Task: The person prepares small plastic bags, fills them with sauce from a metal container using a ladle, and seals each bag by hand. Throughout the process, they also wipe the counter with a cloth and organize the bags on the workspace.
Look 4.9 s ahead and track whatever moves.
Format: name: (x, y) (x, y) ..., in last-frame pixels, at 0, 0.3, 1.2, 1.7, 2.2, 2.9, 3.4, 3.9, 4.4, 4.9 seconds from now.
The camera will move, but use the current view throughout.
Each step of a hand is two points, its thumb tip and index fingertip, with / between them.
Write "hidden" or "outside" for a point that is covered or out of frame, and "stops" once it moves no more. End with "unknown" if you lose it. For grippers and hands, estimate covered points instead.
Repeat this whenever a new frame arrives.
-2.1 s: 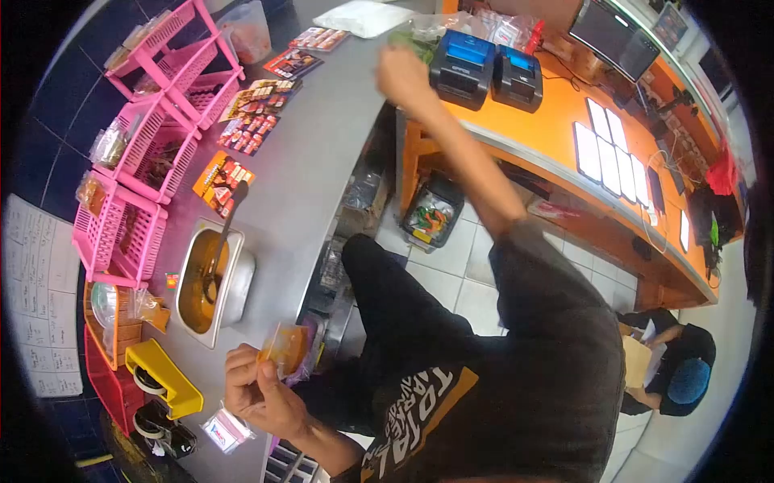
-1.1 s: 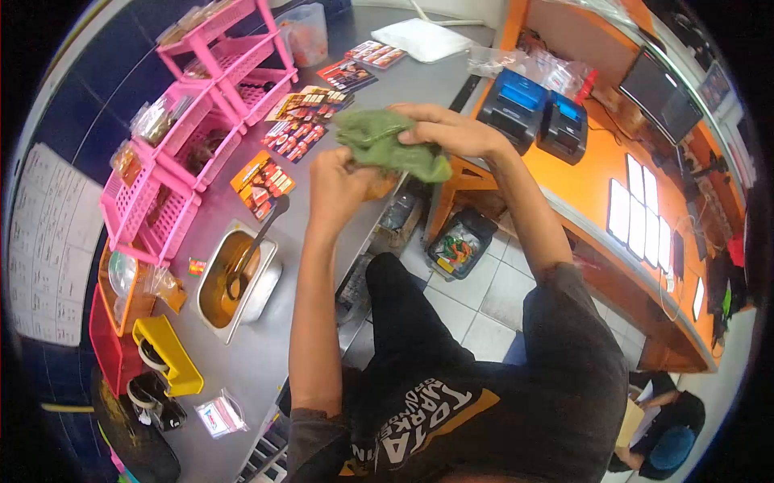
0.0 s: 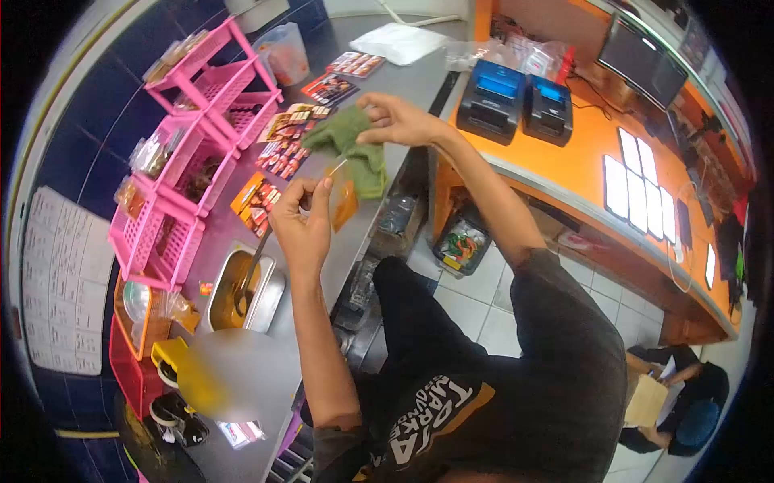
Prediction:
green cloth: (352, 145) (343, 148) (254, 216) (254, 216) (318, 176) (323, 293) (331, 186) (329, 194) stops
small zip bag of sauce: (341, 197) (328, 202) (213, 341) (178, 317) (185, 315) stops
left hand: (325, 179)/(324, 194) (306, 186)/(309, 197) (185, 354)/(183, 350) (169, 323)/(170, 324) (165, 320)/(165, 318) (339, 332)/(314, 308) (246, 415)/(230, 415) (264, 442)/(222, 419) (265, 440)/(221, 426) (259, 440)/(220, 428)
right hand: (358, 142)/(354, 119) (336, 137)/(338, 119) (206, 335)/(200, 327) (238, 302)/(222, 292) (331, 162)/(330, 131) (348, 288)/(344, 282) (344, 179)/(349, 160) (264, 416)/(250, 416) (247, 419)/(240, 421) (247, 422)/(240, 424)

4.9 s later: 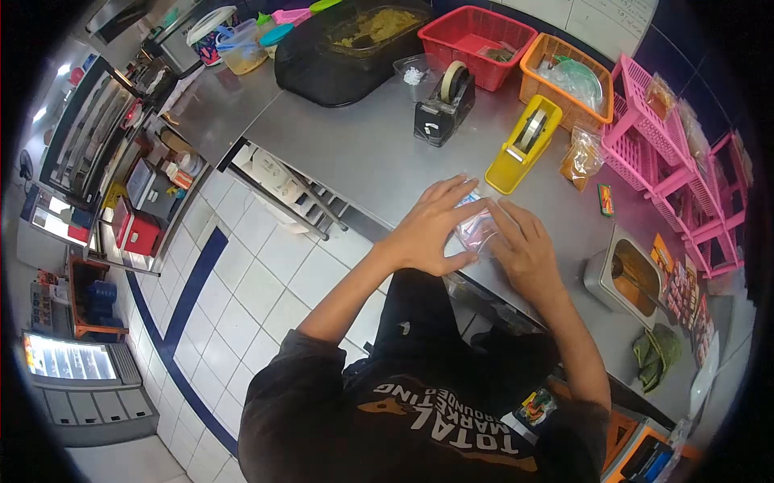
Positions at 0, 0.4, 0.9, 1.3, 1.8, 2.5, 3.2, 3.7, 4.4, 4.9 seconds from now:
small clear zip bag: hidden hidden (533, 271) (511, 302) (495, 310) (521, 324) (525, 334) (543, 284) (586, 271) (597, 269)
left hand: (468, 255)/(488, 200) (469, 256)/(488, 202) (491, 280)/(495, 234) (487, 311)/(483, 319) (474, 321)/(476, 324) (505, 331)/(481, 336) (522, 333)/(505, 339) (546, 303)/(530, 313) (561, 272)/(584, 266) (570, 273)/(575, 265)
right hand: (499, 247)/(496, 236) (496, 248)/(496, 235) (540, 276)/(547, 278) (537, 304)/(548, 302) (523, 307)/(527, 298) (508, 333)/(513, 330) (525, 339)/(526, 340) (555, 310)/(572, 308) (579, 298)/(592, 294) (596, 293)/(609, 294)

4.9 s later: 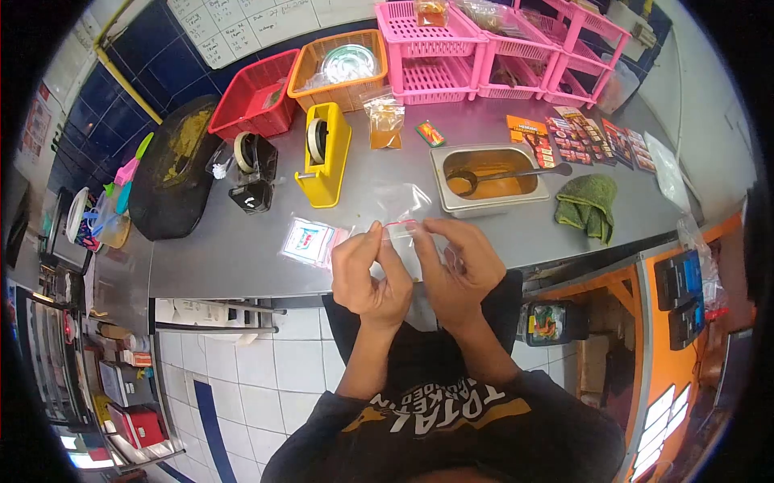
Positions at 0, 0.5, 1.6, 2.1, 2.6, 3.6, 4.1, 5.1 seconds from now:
small clear zip bag: (399, 211) (416, 261) (418, 239) (428, 247) (451, 262) (441, 236) (435, 248) (395, 240)
small clear zip bag: hidden (462, 269) hidden hidden (463, 305) (472, 259) (475, 284) hidden
left hand: (380, 234)/(376, 226) (377, 257)/(395, 264) (414, 245)/(410, 243) (429, 256)/(424, 219) (440, 265)/(465, 250) (429, 251)/(425, 241) (420, 247)/(423, 239) (390, 261)/(368, 261)
right hand: (417, 229)/(428, 220) (446, 226)/(432, 218) (428, 223)/(446, 222) (432, 225)/(449, 224) (431, 255)/(418, 246) (452, 249)/(460, 234) (446, 261)/(446, 251) (409, 252)/(429, 262)

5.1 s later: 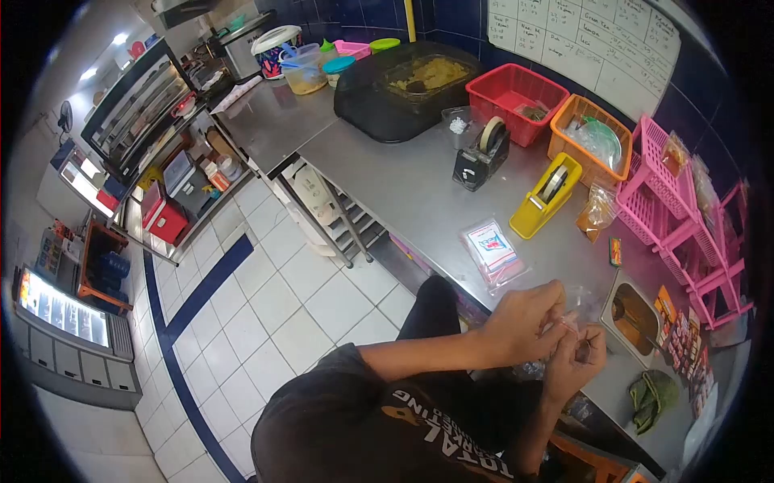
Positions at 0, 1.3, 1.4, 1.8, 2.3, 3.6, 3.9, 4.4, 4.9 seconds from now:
small clear zip bag: (573, 312) (585, 330) (583, 312) (583, 296) (594, 293) (644, 292) stops
small clear zip bag: hidden hidden hidden hidden (634, 394) (683, 400) (685, 403) (681, 411) (667, 417)
black ladle: (637, 328) (637, 328) (637, 328) (641, 335) (632, 344) (687, 314) (691, 318) (690, 328) (686, 334)
left hand: (560, 322)/(553, 311) (575, 336)/(608, 315) (579, 325)/(604, 298) (584, 312)/(598, 284) (593, 306)/(610, 279) (650, 314)/(651, 280) stops
right hand: (568, 327)/(573, 345) (597, 359)/(591, 356) (640, 369)/(633, 371) (670, 353)/(661, 348) (662, 361)/(656, 353) (717, 362)/(711, 347) (723, 364)/(720, 347) (714, 374)/(713, 360) (707, 389)/(705, 373)

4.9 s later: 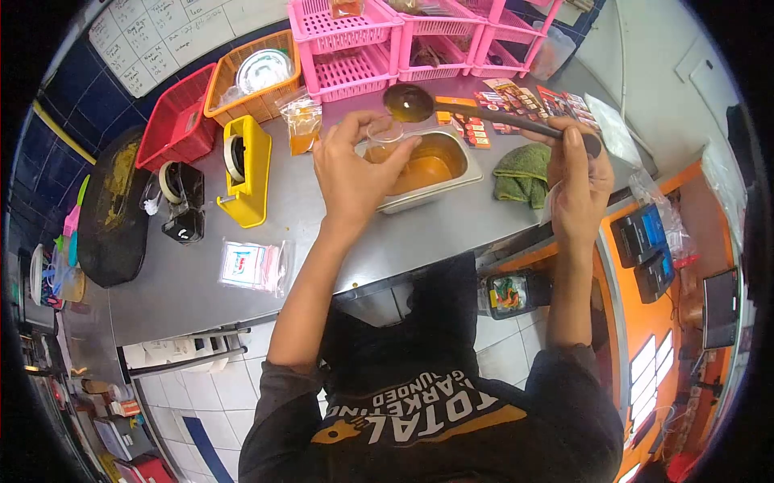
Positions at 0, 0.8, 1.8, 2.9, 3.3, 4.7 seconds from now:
small clear zip bag: (382, 140) (398, 302) (392, 316) (380, 317) (379, 320) hidden
small clear zip bag: (553, 203) (468, 335) hidden hidden hidden hidden
black ladle: (481, 114) (440, 164) stops
left hand: (413, 143)/(382, 125) (416, 299)/(397, 271) (374, 322)/(377, 324) (370, 331)/(363, 327) (363, 343)/(358, 336) (351, 335)/(345, 323)
right hand: (570, 131)/(549, 121) (430, 301)/(423, 294) (397, 320)/(392, 316) (381, 326)/(380, 316) (360, 331)/(364, 325) (366, 324)/(359, 315)

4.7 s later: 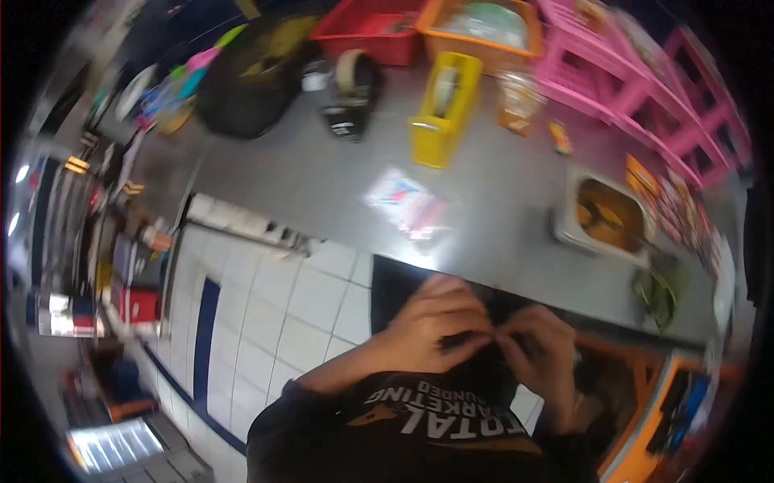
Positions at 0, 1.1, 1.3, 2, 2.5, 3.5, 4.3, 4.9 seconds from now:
small clear zip bag: hidden (519, 239) (525, 160) (512, 127) stops
small clear zip bag: hidden hidden (570, 322) (543, 295) (506, 325) (480, 328) (487, 325) (486, 332)
left hand: (481, 339)/(488, 327) (515, 222)/(522, 220) (527, 138)/(517, 135) (524, 280)/(516, 291) (481, 344)/(479, 346) (484, 350)/(480, 358) (463, 351)/(457, 350) (469, 341)/(463, 342)
right hand: (500, 337)/(505, 327) (573, 264)/(583, 256) (584, 281)/(590, 260) (566, 287)/(567, 273) (508, 340)/(528, 324) (492, 344)/(489, 340) (483, 352)/(486, 353) (658, 295)/(679, 286)

